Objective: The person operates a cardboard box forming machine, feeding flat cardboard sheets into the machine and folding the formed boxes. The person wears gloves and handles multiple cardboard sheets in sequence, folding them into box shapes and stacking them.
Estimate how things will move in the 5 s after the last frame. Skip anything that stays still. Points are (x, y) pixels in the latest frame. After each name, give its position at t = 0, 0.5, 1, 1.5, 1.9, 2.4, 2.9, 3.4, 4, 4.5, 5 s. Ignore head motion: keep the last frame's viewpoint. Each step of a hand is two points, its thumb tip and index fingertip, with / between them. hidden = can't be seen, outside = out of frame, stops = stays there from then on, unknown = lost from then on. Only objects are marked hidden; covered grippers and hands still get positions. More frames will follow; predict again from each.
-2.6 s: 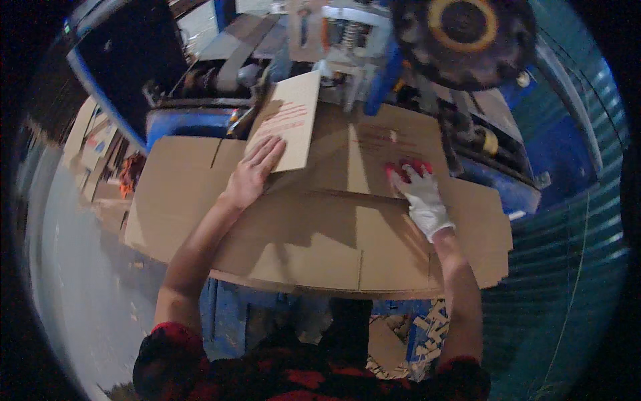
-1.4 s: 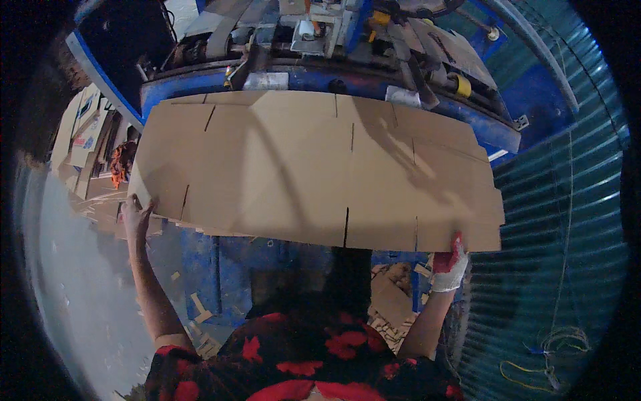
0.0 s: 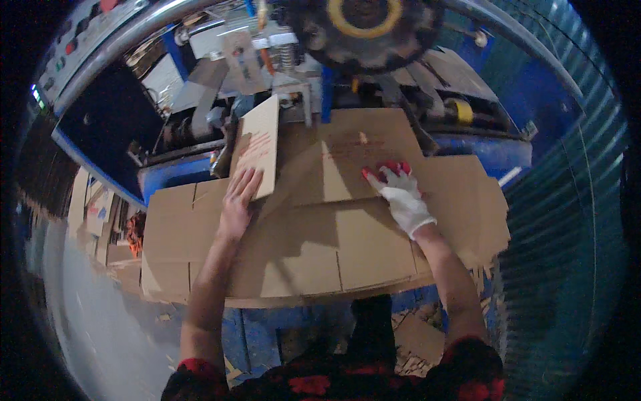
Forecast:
cardboard box blank: (322, 158) (312, 92) hidden hidden hidden hidden hidden hidden hidden hidden hidden
cardboard box blank: (322, 241) (322, 241) (306, 255) (317, 248) (321, 214) (329, 198) (321, 139) hidden hidden hidden hidden
cardboard box blank: hidden hidden hidden (180, 247) (180, 247) (180, 247) (180, 247) (274, 238) (293, 262) (290, 265) (302, 257)
left hand: (252, 197)/(260, 172) (202, 216)/(198, 204) (171, 291)/(152, 284) (225, 308)/(224, 285) (226, 276)/(233, 244) (239, 252)/(249, 224) (253, 160)/(260, 138) (171, 257)/(156, 248) (166, 292)/(145, 289) (233, 312)/(218, 282) (246, 302)/(258, 281)
right hand: (397, 191)/(374, 173) (414, 173)/(412, 150) (474, 282)/(492, 272) (412, 285)/(406, 276) (408, 242)/(389, 227) (413, 229)/(402, 214) (396, 152)/(376, 132) (446, 218)/(448, 195) (486, 276)/(493, 265) (396, 301)/(373, 287) (395, 296)/(376, 285)

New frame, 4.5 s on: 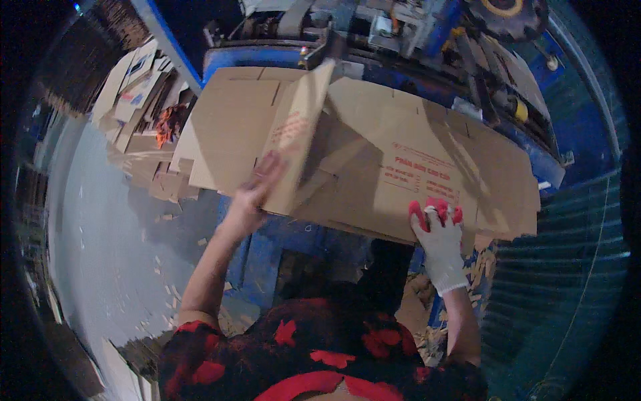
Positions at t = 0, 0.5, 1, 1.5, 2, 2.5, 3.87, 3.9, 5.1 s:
cardboard box blank: (361, 165) (372, 163) (375, 161) (399, 161) (376, 153) (387, 156) (405, 37) (405, 37) hidden
cardboard box blank: (225, 130) (225, 130) (225, 130) (225, 130) (225, 130) (225, 130) (225, 130) (225, 130) (381, 170)
left hand: (281, 200)/(283, 160) (296, 193)/(319, 174) (294, 195)/(321, 173) (308, 176)/(302, 133) (319, 182)/(310, 132) (291, 185)/(308, 154) (331, 88)/(336, 74) (310, 94)/(314, 81) (300, 206)/(326, 186)
right hand: (435, 237)/(422, 215) (433, 234)/(423, 215) (437, 235)/(427, 213) (470, 210)/(477, 187) (469, 196)/(479, 176) (443, 241)/(441, 210) (469, 121)/(467, 102) (472, 134)/(473, 114) (458, 228)/(457, 220)

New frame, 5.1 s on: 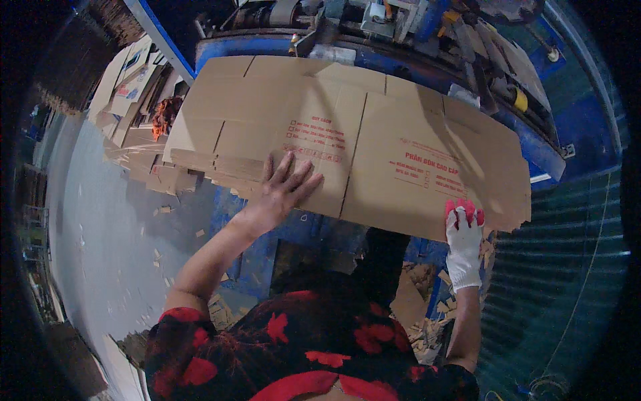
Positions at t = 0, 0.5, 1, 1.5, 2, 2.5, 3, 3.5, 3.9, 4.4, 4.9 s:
cardboard box blank: (371, 160) (398, 98) (395, 26) hidden hidden hidden hidden hidden hidden hidden hidden
cardboard box blank: (220, 115) (220, 115) (220, 115) (334, 145) (369, 158) (342, 151) (382, 166) (325, 167) (346, 163) (398, 109) (399, 42)
left hand: (289, 197)/(314, 177) (315, 123)/(332, 98) (337, 58)/(346, 38) (193, 161)/(174, 146) (182, 147)/(161, 134) (234, 175)/(199, 163) (328, 219)/(347, 206) (336, 232)/(340, 223) (265, 211)/(268, 203) (304, 129)/(321, 95) (330, 50)/(338, 31)
right hand: (455, 221)/(454, 213) (464, 162)/(463, 144) (467, 95)/(468, 75) (487, 234)/(505, 219) (508, 262)/(520, 255) (433, 241)/(424, 210) (430, 232)/(421, 204) (441, 243)/(431, 206) (445, 232)/(439, 215) (429, 160)/(417, 138) (443, 81)/(431, 64)

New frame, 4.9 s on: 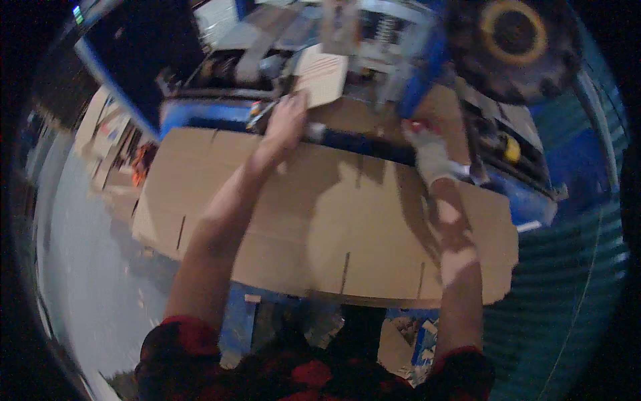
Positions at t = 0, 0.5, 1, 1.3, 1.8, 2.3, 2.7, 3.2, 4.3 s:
cardboard box blank: (325, 221) (294, 227) (313, 245) (324, 248) (341, 248) (346, 242) (369, 187) (369, 146) hidden
cardboard box blank: hidden hidden hidden hidden hidden (328, 253) (328, 253) (328, 253) (312, 241)
left hand: (298, 117)/(307, 94) (167, 214)/(153, 203) (166, 237)/(143, 236) (145, 237)/(131, 224) (137, 236)/(144, 221) (222, 281)/(217, 253) (268, 210)/(287, 182) (299, 168)/(315, 141) (175, 251)/(157, 243)
right hand: (425, 145)/(412, 125) (470, 277)/(483, 256) (484, 329)/(488, 317) (490, 323)/(485, 318) (508, 312)/(507, 305) (450, 331)/(460, 311) (426, 247)/(412, 224) (438, 198)/(416, 171) (489, 311)/(512, 316)

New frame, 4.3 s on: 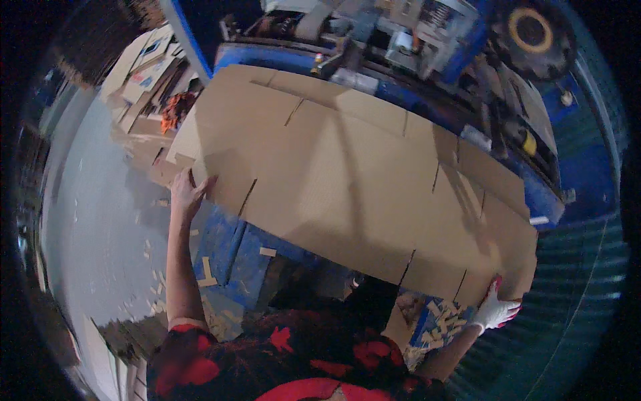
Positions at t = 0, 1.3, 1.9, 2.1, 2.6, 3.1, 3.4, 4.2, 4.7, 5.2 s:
cardboard box blank: (346, 190) (377, 191) (373, 177) (376, 173) (388, 173) (410, 120) (409, 100) hidden hidden hidden
cardboard box blank: hidden hidden hidden hidden (408, 154) (408, 154) (408, 154) (393, 174) (429, 210) (434, 146)
left hand: (213, 178)/(192, 172) (195, 170)/(191, 162) (164, 158)/(167, 148) (178, 147)/(187, 134) (293, 190)/(315, 161) (342, 121)/(364, 98) (352, 101)/(374, 79) (209, 166)/(194, 151) (205, 164)/(197, 152) (324, 154)/(346, 128)
right hand: (499, 282)/(518, 291) (522, 292)/(538, 296) (548, 266)/(545, 260) (541, 267)/(546, 261) (452, 250)/(449, 226) (472, 179)/(466, 155) (476, 154)/(467, 131) (469, 255)/(485, 237) (490, 297)/(501, 289) (465, 218)/(459, 191)

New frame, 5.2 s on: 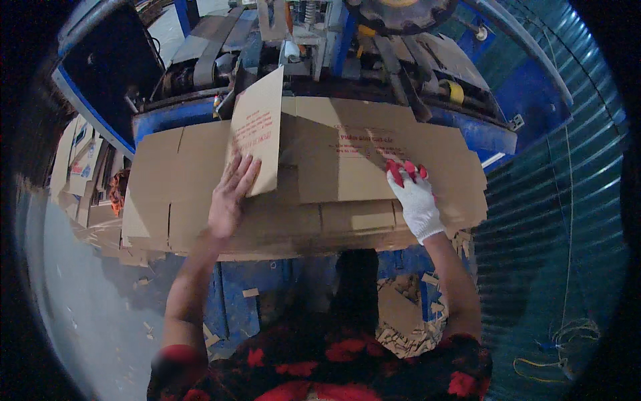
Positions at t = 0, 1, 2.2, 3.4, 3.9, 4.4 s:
cardboard box blank: (301, 219) (282, 193) (324, 116) hidden hidden hidden
cardboard box blank: hidden hidden (303, 192) (299, 203) (318, 175) (318, 118)
left hand: (247, 192)/(255, 160) (147, 220)/(130, 214) (254, 152)/(256, 121) (141, 237)/(119, 228) (234, 223)/(241, 193) (257, 150)/(263, 122)
right hand: (409, 193)/(392, 170) (441, 221)/(446, 198) (394, 158)/(377, 140) (463, 253)/(472, 242) (393, 225)/(377, 209) (398, 158)/(372, 137)

